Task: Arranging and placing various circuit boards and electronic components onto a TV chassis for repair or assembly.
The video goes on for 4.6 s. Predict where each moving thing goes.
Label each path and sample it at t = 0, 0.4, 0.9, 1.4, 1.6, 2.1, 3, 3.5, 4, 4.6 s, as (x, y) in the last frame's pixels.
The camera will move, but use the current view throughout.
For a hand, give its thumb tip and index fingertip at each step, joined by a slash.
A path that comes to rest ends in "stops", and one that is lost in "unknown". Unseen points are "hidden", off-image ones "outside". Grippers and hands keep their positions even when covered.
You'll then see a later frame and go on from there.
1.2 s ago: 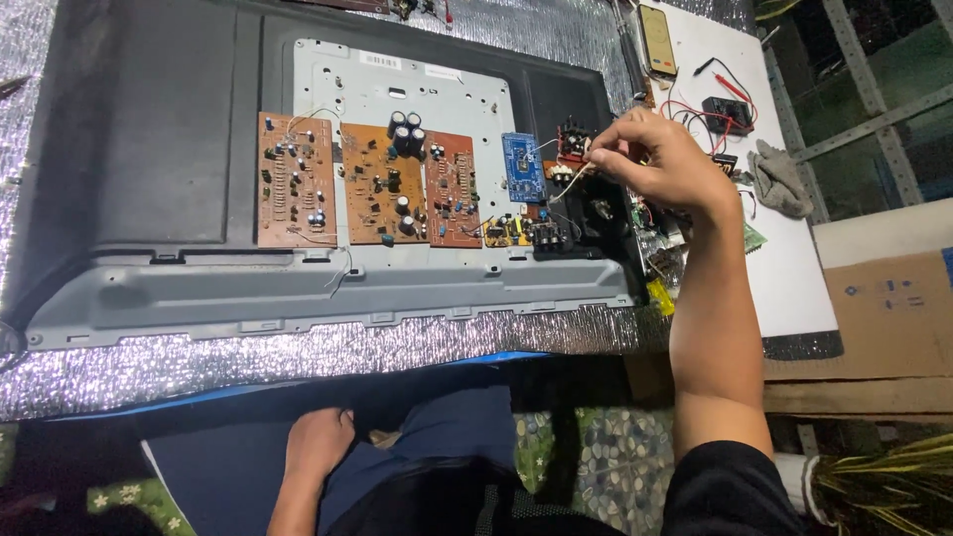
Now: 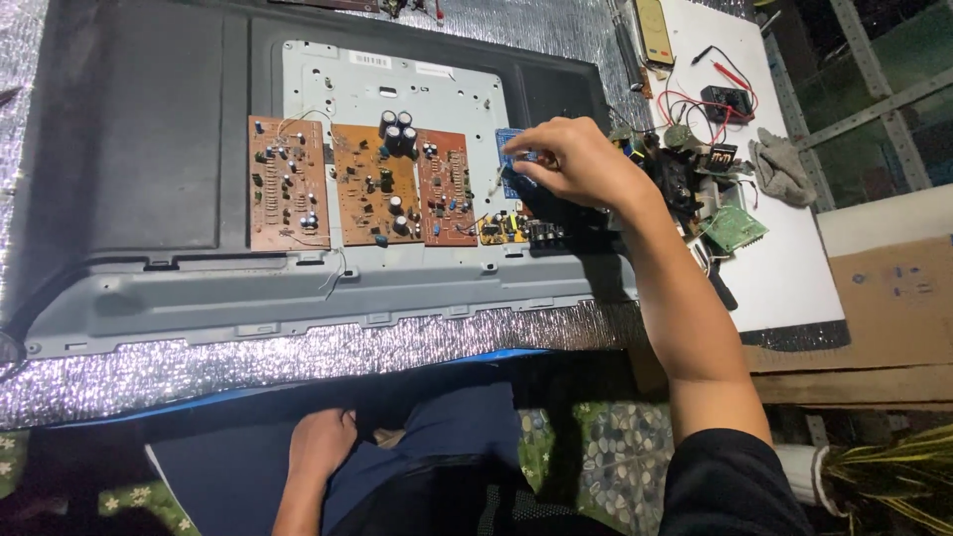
thin white wire: (509, 161) (557, 172) (579, 189) (582, 132) (591, 126) (591, 130) (586, 131) (602, 130) stops
black plastic casing: (676, 182) (676, 182) (676, 182) (676, 182) (676, 182) (676, 182) (676, 182) (676, 182) (674, 180) (738, 142)
right hand: (515, 169)/(504, 152) (574, 158)/(566, 157) (589, 189)/(585, 188) (608, 134)/(601, 133) (612, 129)/(606, 130) (614, 135)/(610, 135) (598, 126)/(600, 130) (689, 116)/(688, 109) (652, 199)/(689, 183) (786, 150)/(777, 156)

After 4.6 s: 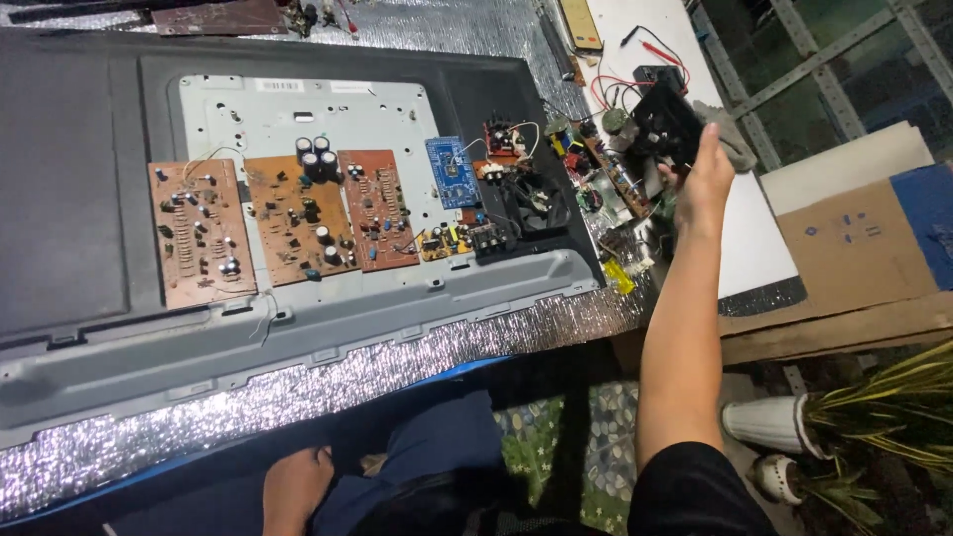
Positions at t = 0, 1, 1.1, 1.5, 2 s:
black plastic casing: (666, 124) (479, 25) (449, 22) (397, 23) (397, 23)
right hand: (711, 126)/(707, 131) (531, 56)/(538, 22) (549, 79)/(554, 45) (601, 182)/(606, 153) (603, 185)/(610, 161)

